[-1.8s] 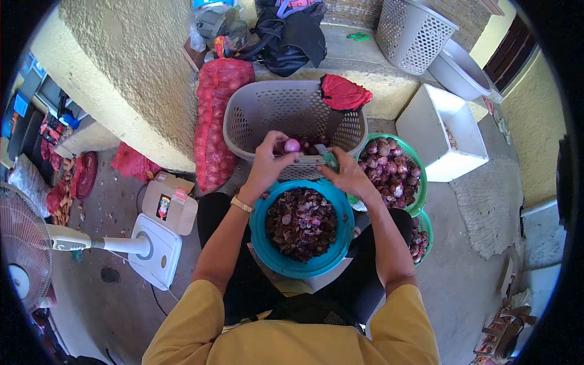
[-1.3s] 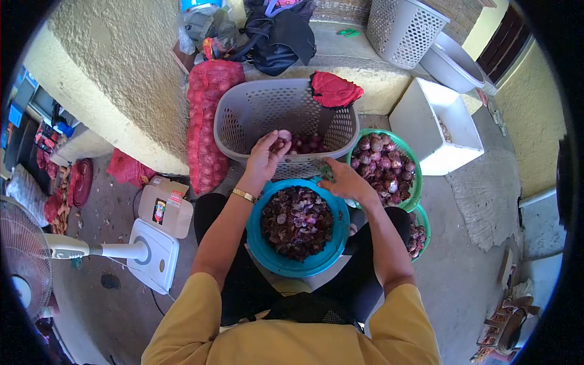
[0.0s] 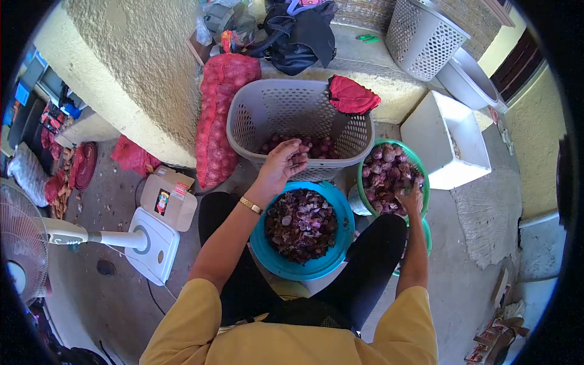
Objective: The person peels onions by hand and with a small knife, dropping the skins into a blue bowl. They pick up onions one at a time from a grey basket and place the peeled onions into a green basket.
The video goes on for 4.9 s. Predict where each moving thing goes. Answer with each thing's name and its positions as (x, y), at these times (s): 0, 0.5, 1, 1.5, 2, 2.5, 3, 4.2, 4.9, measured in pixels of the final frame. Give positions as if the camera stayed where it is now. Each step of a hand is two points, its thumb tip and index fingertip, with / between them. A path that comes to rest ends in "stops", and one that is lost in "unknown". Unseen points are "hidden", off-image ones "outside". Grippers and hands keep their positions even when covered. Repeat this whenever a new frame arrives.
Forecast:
small green-handled knife: (408, 185) (363, 156) (353, 163) (359, 165) (361, 171) (342, 179) (341, 167) (322, 171) (320, 170)
red onion: hidden (339, 158) (324, 162) (317, 162) (299, 153) (298, 148) (300, 149) (309, 156) (309, 157)
left hand: (294, 145)/(298, 141) (321, 164)/(335, 159) (315, 169)/(322, 156) (316, 175)/(318, 150) (305, 169)/(305, 139) (302, 163)/(300, 135) (308, 165)/(303, 139) (312, 168)/(308, 147) (312, 169)/(310, 149)
right hand: (396, 193)/(417, 181) (334, 176)/(352, 132) (321, 179)/(344, 137) (331, 173)/(347, 143) (335, 180)/(340, 162) (325, 195)/(327, 175) (340, 178)/(334, 168) (321, 189)/(327, 178) (321, 192)/(326, 176)

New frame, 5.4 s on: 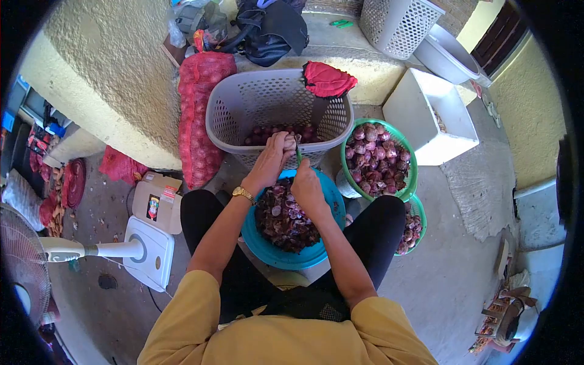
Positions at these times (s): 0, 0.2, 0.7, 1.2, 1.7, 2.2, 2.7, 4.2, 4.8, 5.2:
small green-handled knife: (298, 154) (298, 155) (298, 156) (298, 158) (297, 157) (298, 161) (293, 167) (295, 166) (312, 161) (313, 159)
red onion: (287, 142) (288, 143) (288, 144) (288, 145) (289, 144) (287, 147) (281, 155) (280, 156) (272, 144) (273, 143)
right hand: (300, 176)/(302, 166) (299, 178)/(302, 168) (298, 182)/(303, 168) (295, 182)/(301, 171) (291, 183)/(300, 167) (294, 177)/(300, 168) (290, 192)/(301, 170) (294, 195)/(303, 167) (311, 171)/(306, 172) (312, 170)/(309, 174)

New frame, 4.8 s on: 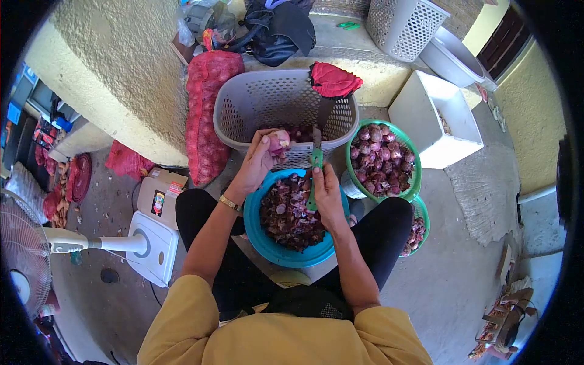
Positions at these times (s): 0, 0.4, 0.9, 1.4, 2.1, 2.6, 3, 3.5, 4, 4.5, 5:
small green-handled knife: (317, 158) (318, 156) (315, 148) (318, 141) (328, 145) (326, 145) (321, 148) (311, 146) (305, 145) stops
red onion: (278, 141) (279, 140) (268, 132) (281, 129) (293, 131) (290, 130) (291, 134) (290, 137) stops
left hand: (263, 134)/(278, 133) (262, 134)/(284, 130) (247, 122)/(277, 122) (266, 121)/(287, 123) (298, 142)/(294, 119) (298, 138)/(294, 119) (297, 142)/(290, 124) (293, 148)/(290, 128) (293, 150)/(291, 132) stops
right hand: (316, 167)/(311, 169) (317, 166)/(314, 171) (316, 159)/(308, 156) (314, 150)/(315, 143) (328, 157)/(330, 144) (326, 157)/(328, 144) (321, 160)/(326, 148) (312, 158)/(314, 148) (307, 158)/(311, 150) (302, 155)/(308, 154) (305, 156)/(311, 155)

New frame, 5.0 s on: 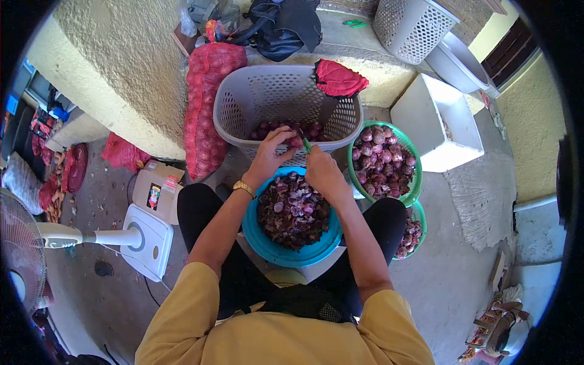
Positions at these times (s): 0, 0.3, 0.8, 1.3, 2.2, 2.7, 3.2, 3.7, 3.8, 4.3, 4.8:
small green-handled knife: (306, 143) (305, 140) (305, 146) (305, 150) (303, 154) (299, 157) (304, 150) (296, 156) (297, 155) (305, 171) (331, 150)
right hand: (308, 157)/(314, 156) (310, 153)/(314, 152) (304, 162)/(310, 163) (305, 164)/(310, 163) (299, 169)/(305, 170) (295, 176)/(302, 169) (300, 163)/(306, 168) (294, 173)/(299, 168) (292, 175)/(300, 164) (302, 189)/(307, 185) (337, 159)/(342, 157)

